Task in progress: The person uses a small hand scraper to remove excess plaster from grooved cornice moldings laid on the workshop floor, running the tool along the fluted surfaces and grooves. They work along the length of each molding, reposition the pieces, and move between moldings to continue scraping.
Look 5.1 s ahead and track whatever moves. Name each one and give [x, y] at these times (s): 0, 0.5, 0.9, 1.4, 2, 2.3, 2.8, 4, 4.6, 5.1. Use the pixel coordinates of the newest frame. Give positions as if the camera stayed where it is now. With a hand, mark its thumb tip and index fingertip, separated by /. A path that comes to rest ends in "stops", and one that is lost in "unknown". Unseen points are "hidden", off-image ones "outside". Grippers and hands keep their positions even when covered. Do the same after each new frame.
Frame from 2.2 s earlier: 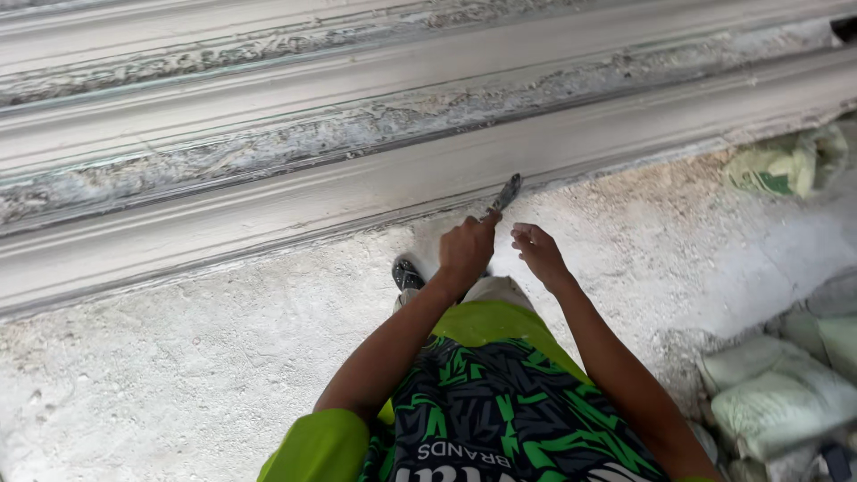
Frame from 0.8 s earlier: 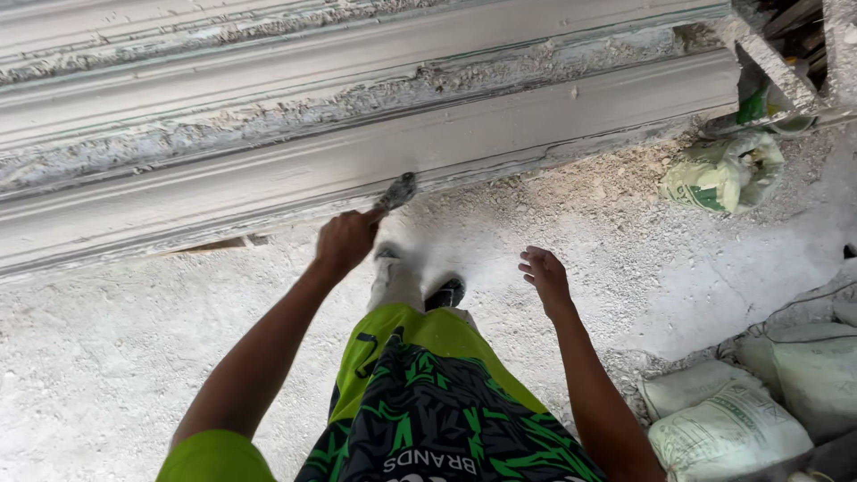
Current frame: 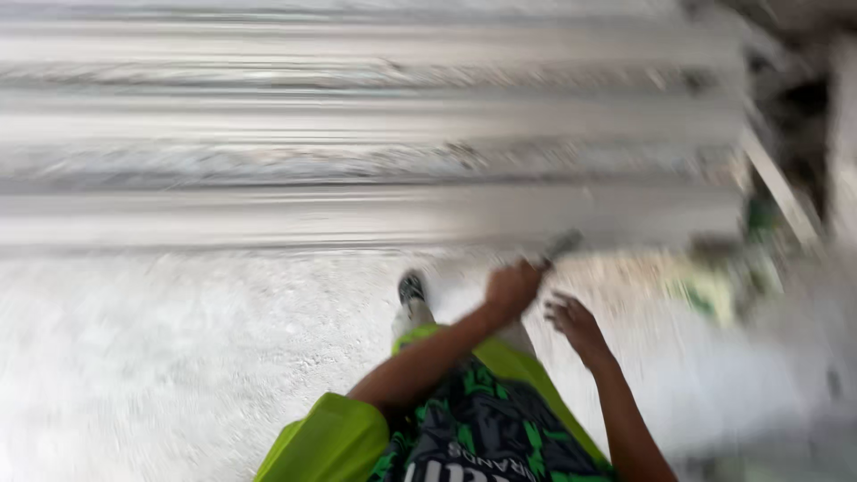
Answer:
small metal hand scraper: [557, 250] [391, 335] [435, 380] [489, 363] [592, 264] [588, 262] [599, 293] [613, 299] [700, 243] [697, 211]
long fluted plaster cornice molding: [382, 217] [382, 217] [382, 217] [382, 217] [382, 217] [382, 217] [584, 262] [532, 251] [676, 214] [676, 214]
left hand: [532, 275]/[546, 262] [424, 352]/[397, 351] [459, 382]/[437, 389] [515, 378]/[493, 373] [598, 251]/[604, 262] [600, 262]/[600, 266] [618, 305]/[596, 303] [631, 318]/[608, 308] [699, 271]/[689, 260] [703, 230]/[692, 218]
right hand: [555, 305]/[551, 293] [476, 260]/[470, 262] [463, 327]/[459, 328] [534, 283]/[544, 289] [670, 199]/[666, 205] [661, 204]/[647, 209] [693, 158]/[667, 170] [665, 182]/[640, 187] [685, 216]/[671, 220] [696, 219]/[687, 220]

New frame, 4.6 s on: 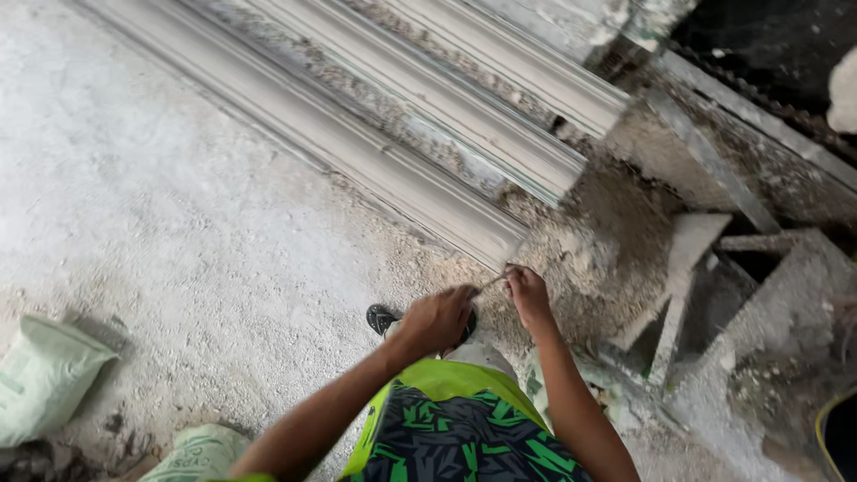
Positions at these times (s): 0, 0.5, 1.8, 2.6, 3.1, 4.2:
small metal hand scraper: [487, 284] [518, 263] [460, 319] [441, 267] [396, 214] [364, 192]
long fluted plaster cornice molding: [315, 134] [315, 134] [315, 134] [350, 168] [350, 159] [343, 162]
left hand: [466, 305]/[469, 293] [510, 283]/[511, 267] [458, 340]/[461, 314] [460, 310]/[432, 283] [431, 246]/[407, 227] [382, 208]/[360, 197]
right hand: [502, 259]/[496, 261] [505, 264]/[503, 266] [554, 278]/[547, 291] [513, 239]/[512, 257] [503, 237]/[497, 245] [506, 240]/[503, 247]

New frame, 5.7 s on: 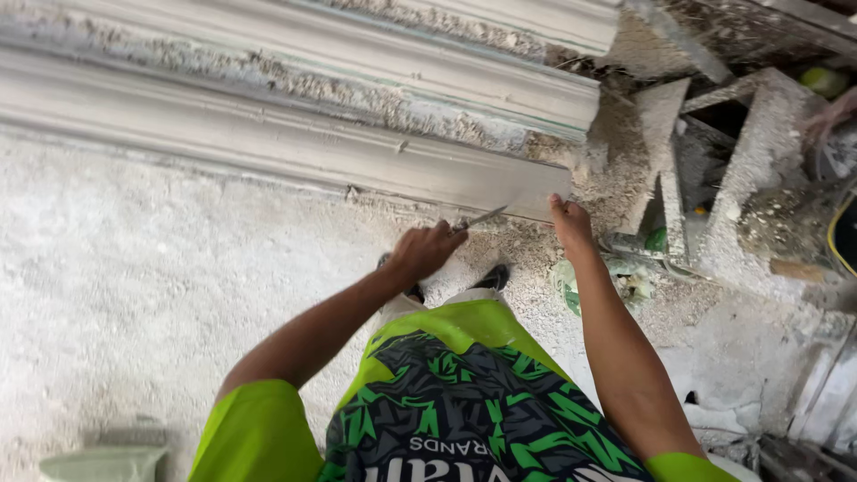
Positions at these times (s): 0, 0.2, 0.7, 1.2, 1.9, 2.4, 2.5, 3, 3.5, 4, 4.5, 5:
small metal hand scraper: [479, 218] [449, 211] [511, 240] [529, 242] [360, 215] [362, 238] [362, 228] [312, 213] [283, 193] [256, 185] [263, 191] [330, 202]
long fluted plaster cornice molding: [288, 141] [294, 140] [268, 159] stops
left hand: [447, 236]/[460, 228] [425, 228]/[437, 220] [504, 259]/[505, 248] [510, 268]/[519, 250] [382, 238]/[354, 222] [385, 259]/[365, 250] [379, 252]/[359, 240] [288, 248]/[288, 221] [236, 195]/[259, 185] [205, 182]/[228, 172] [243, 198]/[261, 186] [280, 213]/[300, 198]
right hand: [550, 189]/[549, 216] [551, 186]/[551, 213] [567, 196]/[572, 189] [571, 235]/[569, 242] [450, 184]/[451, 148] [435, 215]/[442, 212] [428, 217]/[435, 214] [352, 204]/[380, 166] [357, 205]/[394, 171] [355, 205]/[393, 172] [358, 208]/[394, 173] [361, 210]/[394, 174]

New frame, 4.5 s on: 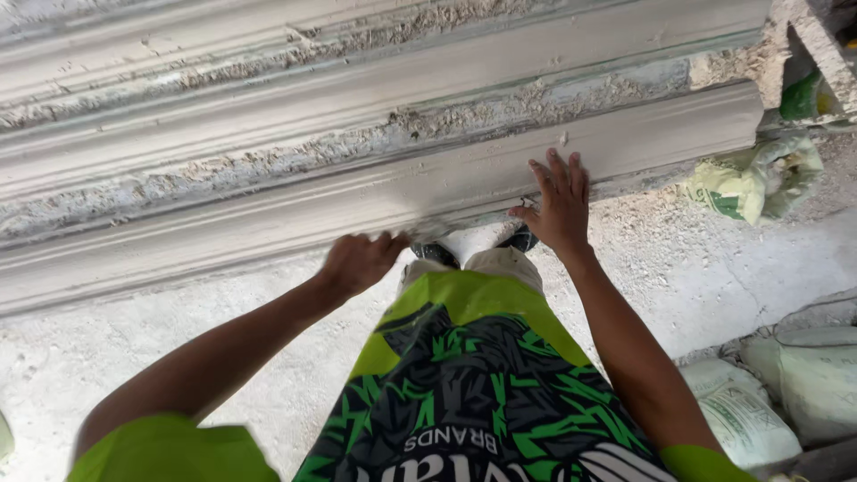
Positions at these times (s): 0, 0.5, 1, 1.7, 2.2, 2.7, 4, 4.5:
small metal hand scraper: [420, 234] [480, 218] [454, 227] [477, 220] [475, 218] [499, 216] [453, 239] [406, 232]
left hand: [407, 249]/[417, 231] [439, 248]/[451, 226] [409, 241]/[429, 224] [429, 237]/[447, 219] [453, 234]/[458, 215] [461, 236]/[467, 221] [439, 260]/[439, 237] [425, 239]/[431, 245]
right hand: [508, 213]/[534, 164] [510, 212]/[534, 165] [512, 215]/[532, 166] [519, 212]/[536, 163] [523, 212]/[536, 162] [533, 222]/[539, 165] [562, 186]/[572, 176] [446, 254]/[427, 223]

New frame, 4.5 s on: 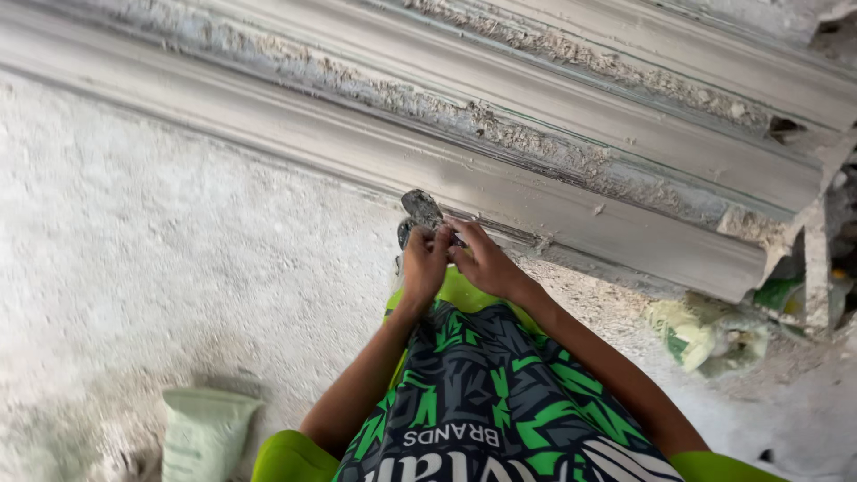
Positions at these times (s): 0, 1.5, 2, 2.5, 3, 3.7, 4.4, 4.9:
small metal hand scraper: [427, 216] [391, 203] [399, 202] [478, 231] [477, 227] [453, 225] [428, 211] [389, 202]
left hand: [440, 230]/[440, 239] [377, 210]/[374, 198] [379, 205]/[381, 194] [462, 230]/[455, 216] [457, 228]/[452, 216] [435, 223]/[430, 212] [416, 212]/[407, 198] [375, 202]/[372, 188]
right hand: [453, 254]/[451, 219] [403, 218]/[400, 199] [411, 220]/[411, 207] [478, 241]/[472, 219] [466, 239]/[459, 213] [444, 238]/[437, 210] [418, 227]/[417, 200] [381, 214]/[379, 187]

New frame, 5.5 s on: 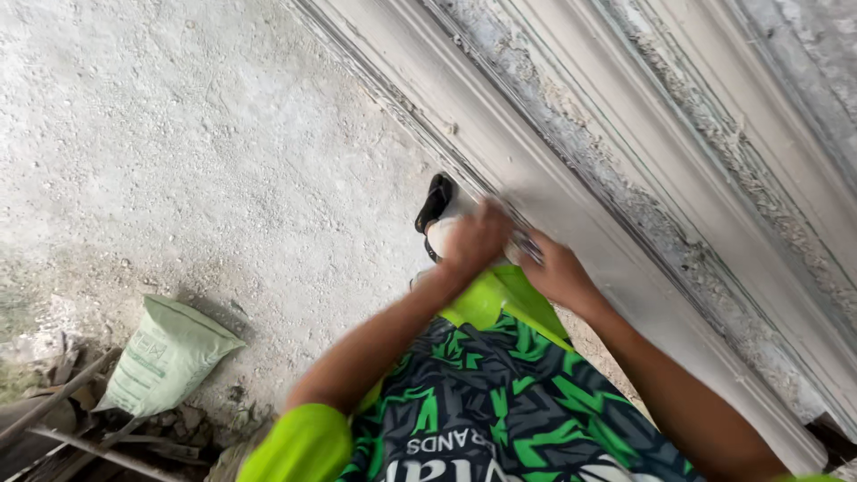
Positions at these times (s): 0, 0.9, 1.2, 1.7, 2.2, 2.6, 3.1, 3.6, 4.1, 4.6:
small metal hand scraper: [520, 240] [431, 173] [439, 177] [353, 66] [354, 57] [465, 188] [378, 115] [582, 292] [425, 121] [387, 66]
left hand: [485, 215]/[481, 205] [404, 163]/[413, 146] [413, 186]/[415, 169] [338, 71]/[341, 49] [330, 49]/[340, 42] [443, 170]/[441, 167] [352, 101]/[359, 95] [483, 246]/[511, 226] [404, 216]/[402, 189] [348, 174]/[349, 161]
right hand: [509, 247]/[510, 220] [435, 190]/[437, 162] [439, 190]/[441, 166] [362, 93]/[368, 67] [341, 69]/[359, 42] [453, 197]/[467, 177] [375, 132]/[386, 113] [596, 308]/[581, 306] [427, 141]/[428, 150] [398, 85]/[404, 98]

